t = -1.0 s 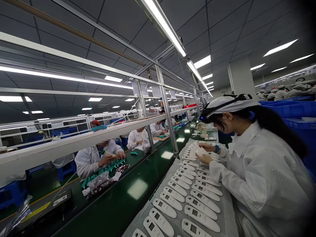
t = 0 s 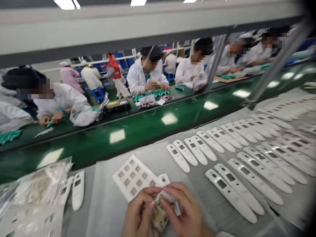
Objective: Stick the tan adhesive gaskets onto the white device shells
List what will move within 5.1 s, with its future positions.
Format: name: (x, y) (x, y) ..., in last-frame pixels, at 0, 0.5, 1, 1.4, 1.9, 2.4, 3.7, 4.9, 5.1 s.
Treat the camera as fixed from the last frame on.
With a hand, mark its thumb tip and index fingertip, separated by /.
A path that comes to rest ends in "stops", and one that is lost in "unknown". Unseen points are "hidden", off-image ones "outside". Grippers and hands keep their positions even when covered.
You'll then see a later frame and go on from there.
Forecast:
backing sheet of tan adhesive gaskets: (160, 214) (162, 212) (166, 204) (165, 205) (162, 214) (161, 213) outside stops
white device shell: (164, 181) (164, 181) (164, 181) (164, 181) (164, 181) (164, 181) (167, 195) stops
tan adhesive gasket: hidden hidden hidden hidden hidden (166, 224) (166, 187) stops
left hand: (154, 203)/(156, 212) (154, 209)/(160, 208) (156, 211)/(162, 212) (155, 208)/(159, 207) (151, 200)/(152, 205) (160, 223)/(153, 236) (167, 230)/outside stops
right hand: (167, 200)/(163, 193) (169, 200)/(163, 194) (171, 206)/(166, 202) (169, 208)/(163, 202) outside/(165, 234) (175, 227)/(170, 236) (166, 179)/(173, 182) stops

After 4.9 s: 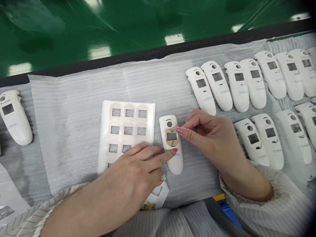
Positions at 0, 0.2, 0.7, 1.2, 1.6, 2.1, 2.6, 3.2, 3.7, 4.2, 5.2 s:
left hand: (159, 178)/(156, 187) (159, 179)/(157, 186) (163, 178)/(160, 182) (163, 177)/(159, 182) (163, 180)/(158, 183) (164, 180)/(157, 184) (164, 180)/(164, 177) (161, 178)/(170, 171) (161, 179)/(171, 176) (159, 178)/(157, 181) (159, 176)/(157, 178)
right hand: (175, 130)/(184, 134) (176, 127)/(184, 134) (176, 127)/(182, 133) (175, 126)/(179, 131) (176, 126)/(179, 129) (181, 122)/(181, 126) (170, 128)/(172, 130) (172, 130)/(174, 123) (170, 131)/(170, 136) (170, 132)/(172, 137) (168, 127)/(169, 130)

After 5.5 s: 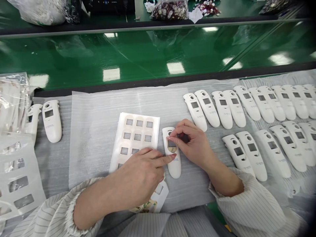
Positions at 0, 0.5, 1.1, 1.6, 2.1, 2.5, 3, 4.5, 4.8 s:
backing sheet of tan adhesive gaskets: (154, 199) (154, 199) (154, 199) (154, 199) (154, 199) (154, 199) (154, 199) (164, 222) (167, 225)
white device shell: (172, 152) (173, 152) (177, 154) (180, 151) (181, 150) (180, 150) (179, 152) (147, 78) (147, 78)
tan adhesive gasket: (171, 144) (173, 144) (176, 145) (179, 143) (180, 142) (179, 142) (178, 144) (155, 76) (155, 76)
left hand: (164, 175)/(169, 172) (165, 176)/(166, 177) (165, 136)/(166, 138) (168, 136)/(165, 141) (167, 136)/(165, 141) (167, 135)/(163, 139) (171, 139)/(165, 139) outside/(160, 223) (166, 222)/(174, 214)
right hand: (169, 136)/(170, 138) (172, 132)/(170, 133) (177, 136)/(178, 138) (178, 136)/(179, 138) (176, 136)/(178, 139) (176, 136)/(178, 136) (173, 136)/(172, 130) (176, 220)/(190, 216) (174, 211)/(186, 195)

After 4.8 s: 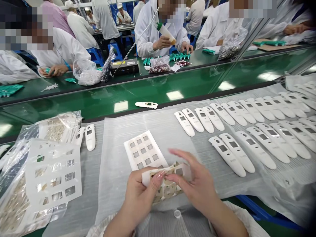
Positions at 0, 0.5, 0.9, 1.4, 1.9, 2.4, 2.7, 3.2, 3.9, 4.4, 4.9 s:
backing sheet of tan adhesive gaskets: (165, 182) (167, 182) (166, 181) (165, 179) (164, 172) (165, 175) (164, 176) (182, 189) (195, 190) stops
white device shell: (227, 156) (227, 156) (227, 156) (227, 156) (227, 156) (224, 151) (220, 149) (179, 158) (181, 164) stops
tan adhesive gasket: hidden hidden hidden hidden hidden hidden hidden (190, 129) (179, 145) (183, 145) (178, 146)
left hand: (163, 174)/(169, 176) (167, 173)/(173, 172) (166, 170)/(173, 168) (166, 168)/(171, 167) (162, 158)/(164, 159) (158, 153)/(157, 157) (157, 155)/(159, 160) (175, 177)/(174, 189) (187, 182)/(185, 180) (185, 179)/(184, 181) (185, 178)/(185, 180)
right hand: (168, 172)/(172, 159) (174, 172)/(174, 167) (175, 171)/(177, 169) (174, 167)/(177, 168) (174, 177)/(168, 180) (219, 149)/(227, 136) (217, 149)/(231, 133) (179, 143)/(189, 129) (180, 140)/(184, 141) (184, 140)/(187, 139) (180, 142)/(182, 142)

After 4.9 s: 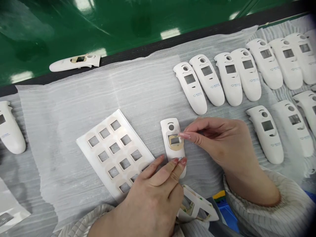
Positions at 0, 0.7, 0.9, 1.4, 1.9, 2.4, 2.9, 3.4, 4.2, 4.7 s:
right hand: (180, 134)/(185, 134) (179, 136)/(184, 134) (179, 135)/(184, 135) (178, 136)/(184, 135) (180, 134)/(185, 135) (179, 135)/(184, 136) (180, 134)/(185, 137) (179, 134)/(184, 136) (179, 130)/(182, 132) (178, 128)/(181, 131)

